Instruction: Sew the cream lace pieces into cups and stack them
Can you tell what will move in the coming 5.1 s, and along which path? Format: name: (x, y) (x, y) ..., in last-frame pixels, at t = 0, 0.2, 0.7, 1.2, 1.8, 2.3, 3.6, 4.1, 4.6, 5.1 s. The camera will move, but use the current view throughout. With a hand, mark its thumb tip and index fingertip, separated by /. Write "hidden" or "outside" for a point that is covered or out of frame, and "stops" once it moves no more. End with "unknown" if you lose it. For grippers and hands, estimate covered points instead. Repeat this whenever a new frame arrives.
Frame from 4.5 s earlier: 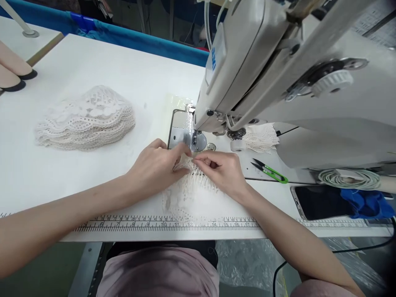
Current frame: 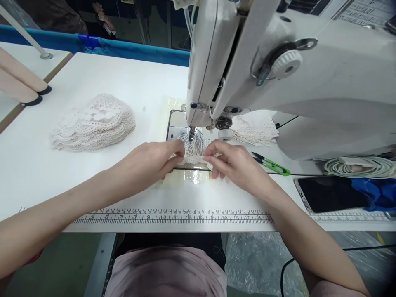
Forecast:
cream lace cup piece: (194, 152) (194, 155) (196, 145) (196, 142) (194, 151) (193, 150) (190, 141) (194, 141) (191, 144) (190, 141)
left hand: (181, 156)/(179, 162) (188, 171)/(190, 155) (182, 146)/(185, 145) (189, 148)/(183, 154) (187, 161)/(186, 164) (182, 166)/(193, 159) (187, 156)/(193, 148) (192, 139)/(189, 152) (186, 163)/(194, 156) (185, 160)/(195, 152)
right hand: (206, 157)/(205, 161) (202, 162)/(199, 157) (212, 148)/(200, 144) (208, 141)/(205, 146) (204, 160)/(196, 158) (202, 162)/(196, 163) (203, 150)/(194, 150) (200, 143)/(196, 145) (198, 159)/(194, 160) (198, 156)/(194, 156)

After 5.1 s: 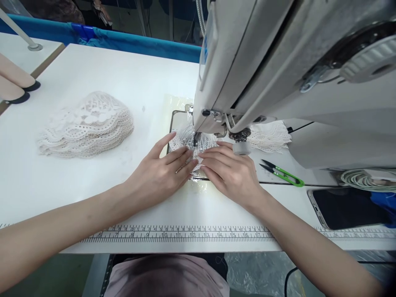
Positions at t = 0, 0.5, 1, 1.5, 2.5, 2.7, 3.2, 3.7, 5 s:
cream lace cup piece: (195, 148) (195, 142) (196, 140) (195, 138) (191, 134) (191, 132) (192, 132) (191, 163) (198, 162)
left hand: (189, 170)/(201, 160) (193, 162)/(202, 153) (193, 166)/(199, 155) (193, 167)/(196, 156) (191, 159)/(196, 150) (191, 158)/(195, 151) (188, 155)/(188, 141) (185, 155)/(193, 152) (199, 174)/(200, 152)
right hand: (204, 165)/(199, 164) (203, 156)/(200, 152) (208, 155)/(200, 154) (210, 159)/(199, 154) (212, 155)/(198, 149) (213, 154)/(198, 147) (216, 153)/(199, 148) (209, 162)/(194, 158) (209, 155)/(203, 142)

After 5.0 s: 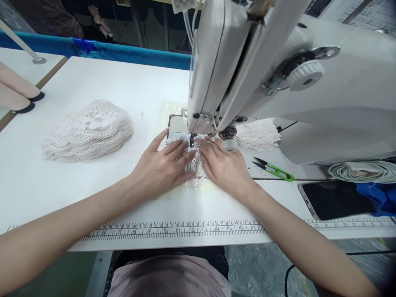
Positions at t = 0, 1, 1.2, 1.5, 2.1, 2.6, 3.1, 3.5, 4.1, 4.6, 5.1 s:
cream lace cup piece: (194, 162) (192, 164) (192, 162) (192, 160) (189, 154) (190, 152) (190, 148) (189, 143) (188, 139) (186, 134) (184, 130)
left hand: (196, 172)/(196, 152) (183, 173)/(193, 161) (185, 175)/(193, 162) (184, 173)/(194, 161) (180, 163)/(192, 155) (178, 160)/(191, 150) (182, 159)/(191, 152) (187, 168)/(192, 158) (187, 164)/(191, 154) (186, 161)/(189, 150) (185, 156)/(189, 142)
right hand: (205, 155)/(199, 143) (203, 169)/(193, 170) (203, 169)/(194, 170) (204, 168)/(194, 169) (204, 163)/(193, 162) (202, 162)/(192, 160) (200, 163)/(192, 158) (200, 162)/(195, 158) (205, 157)/(195, 155) (206, 155)/(194, 151) (209, 155)/(195, 152)

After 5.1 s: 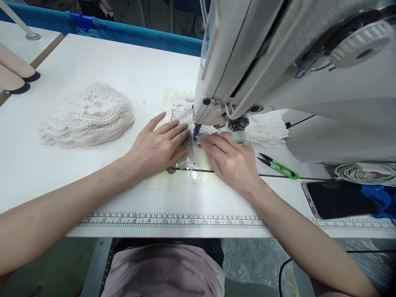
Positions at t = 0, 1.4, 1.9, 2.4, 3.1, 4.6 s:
cream lace cup piece: (189, 120) (197, 185) (196, 186) (197, 189) (200, 191) (206, 174)
left hand: (188, 148)/(193, 133) (187, 155)/(186, 157) (186, 157)/(187, 162) (185, 158)/(187, 163) (188, 162)/(196, 160) (195, 166)/(202, 155)
right hand: (213, 148)/(198, 144) (200, 162)/(201, 152) (202, 163)/(200, 155) (203, 164)/(198, 156) (203, 170)/(202, 172) (202, 148)/(198, 137)

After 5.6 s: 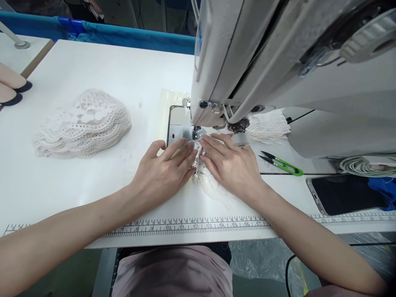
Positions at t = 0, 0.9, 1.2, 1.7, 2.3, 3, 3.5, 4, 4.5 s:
cream lace cup piece: (204, 169) (203, 160) (204, 156) (206, 146) stops
left hand: (193, 164)/(199, 152) (194, 161)/(196, 148) (195, 161)/(197, 147) (188, 156)/(198, 145) (195, 140)/(195, 149) (194, 146)/(195, 144) (195, 146)/(194, 146) (193, 146)/(194, 148) (195, 144)/(193, 151)
right hand: (203, 154)/(201, 141) (205, 151)/(204, 137) (209, 148)/(204, 136) (208, 150)/(203, 150) (209, 144)/(202, 143) (207, 141)/(202, 141) (208, 141)/(203, 141) (211, 141)/(202, 140) (211, 141)/(203, 140)

